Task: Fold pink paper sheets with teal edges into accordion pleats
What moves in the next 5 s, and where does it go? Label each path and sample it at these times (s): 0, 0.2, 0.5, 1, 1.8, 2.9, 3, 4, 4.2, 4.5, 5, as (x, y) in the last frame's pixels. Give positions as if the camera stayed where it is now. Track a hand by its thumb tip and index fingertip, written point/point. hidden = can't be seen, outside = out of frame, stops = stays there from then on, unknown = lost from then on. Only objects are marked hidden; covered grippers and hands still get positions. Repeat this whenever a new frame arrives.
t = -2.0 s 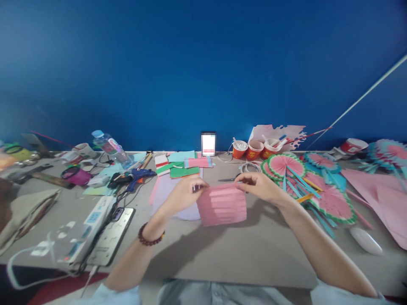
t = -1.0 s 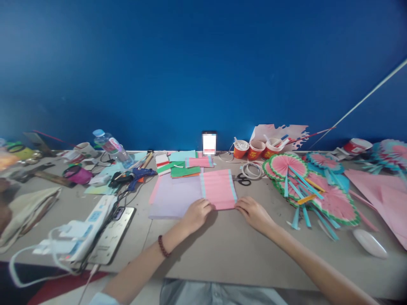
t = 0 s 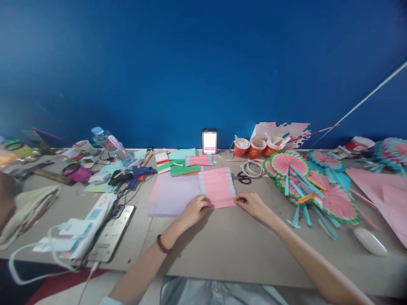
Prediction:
left hand: (213, 207)/(215, 209) (210, 208)/(213, 210) (207, 207)/(211, 209) (206, 206)/(210, 210) (208, 210)/(212, 213) (218, 225)/(217, 209) (218, 225)/(217, 209) (217, 224)/(217, 209) (208, 219)/(213, 214) (206, 208)/(210, 209) (209, 208)/(210, 211)
right hand: (238, 202)/(234, 205) (238, 202)/(234, 205) (238, 202)/(235, 204) (238, 203)/(235, 204) (238, 202)/(235, 204) (228, 221)/(222, 210) (228, 222)/(222, 210) (227, 222)/(225, 210) (228, 223)/(225, 211) (227, 222)/(226, 211) (230, 216)/(229, 209)

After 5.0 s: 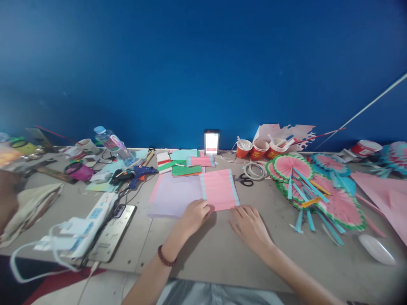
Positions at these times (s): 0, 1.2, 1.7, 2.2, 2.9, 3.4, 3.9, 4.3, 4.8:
pink paper sheet with teal edges: (219, 189) (216, 194) (221, 208) (217, 201) (221, 197) (223, 204) (222, 174) (220, 189) (219, 188)
left hand: (210, 211)/(211, 214) (206, 203)/(206, 196) (201, 195)/(198, 186) (223, 216)/(224, 204) (212, 207)/(220, 202) (210, 204)/(221, 199) (212, 194)/(219, 191) (214, 208)/(217, 208) (212, 202)/(216, 205)
right hand: (232, 219)/(231, 212) (232, 205)/(229, 208) (230, 208)/(229, 208) (227, 203)/(223, 204) (232, 210)/(223, 203) (248, 194)/(240, 193) (246, 190)/(238, 188) (239, 206)/(235, 208) (237, 201)/(234, 204)

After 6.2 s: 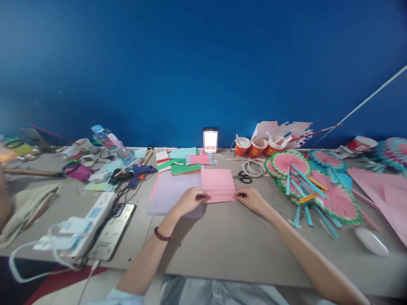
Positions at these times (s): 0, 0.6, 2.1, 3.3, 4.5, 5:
pink paper sheet with teal edges: (218, 186) (218, 185) (218, 185) (228, 199) (223, 192) (223, 195)
left hand: (207, 198)/(210, 199) (206, 198)/(209, 201) (205, 201)/(210, 201) (223, 180)/(224, 177) (224, 186)/(218, 187) (223, 184)/(214, 189)
right hand: (237, 197)/(233, 199) (236, 197)/(233, 199) (237, 198)/(233, 199) (237, 181)/(232, 184) stops

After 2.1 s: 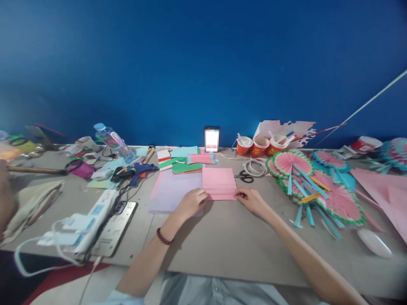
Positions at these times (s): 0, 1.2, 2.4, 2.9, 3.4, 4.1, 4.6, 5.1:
pink paper sheet with teal edges: (219, 184) (230, 198) (224, 191) (225, 194) (226, 184) stops
left hand: (206, 200)/(210, 200) (225, 179)/(226, 176) (225, 184)/(220, 185) (225, 182)/(216, 188) (214, 178)/(208, 181) (215, 174)/(221, 176) (207, 173)/(212, 172) (205, 174)/(211, 170)
right hand: (238, 197)/(234, 198) (239, 180)/(233, 182) (238, 180)/(233, 182) (237, 180)/(231, 182) (247, 176)/(241, 179) (248, 173)/(243, 174) (255, 173)/(251, 174) (258, 170)/(254, 174)

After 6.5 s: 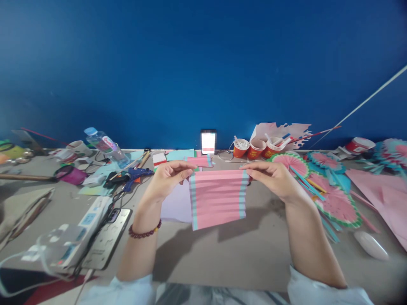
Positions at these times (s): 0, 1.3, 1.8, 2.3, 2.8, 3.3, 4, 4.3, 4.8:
pink paper sheet with teal edges: (218, 198) (223, 206) (222, 202) (214, 181) (222, 174) (217, 177) (217, 179) (217, 178) (217, 172)
left hand: (194, 172)/(194, 169) (195, 173)/(195, 170) (196, 171)/(195, 168) (216, 170)/(220, 176) (215, 175)/(214, 176) (204, 171)/(201, 173) (205, 175)/(203, 165) (201, 174)/(200, 161) (198, 170)/(196, 165)
right hand: (246, 171)/(239, 169) (246, 169)/(239, 167) (246, 168)/(238, 166) (225, 180)/(216, 177) (225, 176)/(220, 176) (237, 167)/(231, 158) (238, 166)/(232, 163) (239, 167)/(232, 164) (241, 164)/(234, 164)

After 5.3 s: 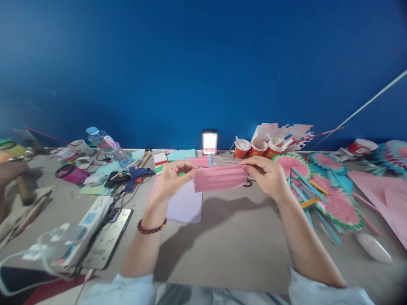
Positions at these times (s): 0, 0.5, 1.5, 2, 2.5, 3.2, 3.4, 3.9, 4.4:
pink paper sheet with teal edges: (220, 178) (222, 189) (227, 194) (227, 199) (229, 197) (230, 196) (231, 195) (229, 184) (227, 186)
left hand: (199, 171)/(197, 172) (214, 182)/(219, 185) (224, 184)/(228, 184) (225, 187)/(228, 190) (226, 189)/(230, 191) (227, 190)/(231, 192) (227, 190)/(232, 192) (221, 182)/(222, 183) (211, 176)/(211, 172)
right hand: (245, 166)/(239, 165) (234, 179)/(231, 171) (231, 183)/(231, 181) (234, 194)/(231, 192) (235, 194)/(232, 196) (236, 191)/(233, 191) (238, 190)/(234, 191) (244, 179)/(243, 174) (242, 170)/(242, 171)

